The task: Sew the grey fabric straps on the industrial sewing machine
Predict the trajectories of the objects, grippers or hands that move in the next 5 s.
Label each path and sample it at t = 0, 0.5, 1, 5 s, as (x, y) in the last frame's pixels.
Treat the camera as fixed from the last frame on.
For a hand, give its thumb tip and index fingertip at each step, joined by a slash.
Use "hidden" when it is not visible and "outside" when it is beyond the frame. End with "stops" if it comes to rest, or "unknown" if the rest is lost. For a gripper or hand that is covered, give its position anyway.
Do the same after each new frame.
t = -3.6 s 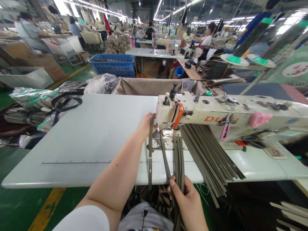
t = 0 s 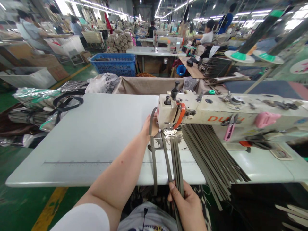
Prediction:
right hand: (169, 179)/(171, 195) (169, 179)/(170, 193) (172, 180)/(170, 190) (170, 180)/(171, 182)

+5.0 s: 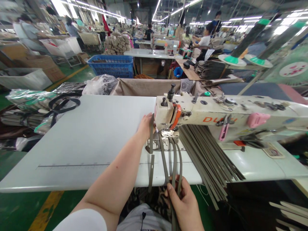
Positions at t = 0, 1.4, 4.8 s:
left hand: (155, 123)/(160, 116) (158, 140)/(160, 126) (158, 139)/(160, 124)
right hand: (168, 180)/(169, 183) (174, 193)/(169, 190) (169, 182)/(169, 182)

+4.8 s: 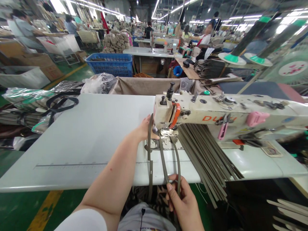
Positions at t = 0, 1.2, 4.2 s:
bunch of grey fabric straps: (179, 173) (170, 175) (168, 172)
right hand: (167, 181)/(168, 180) (172, 185)/(171, 173) (175, 170)/(172, 167)

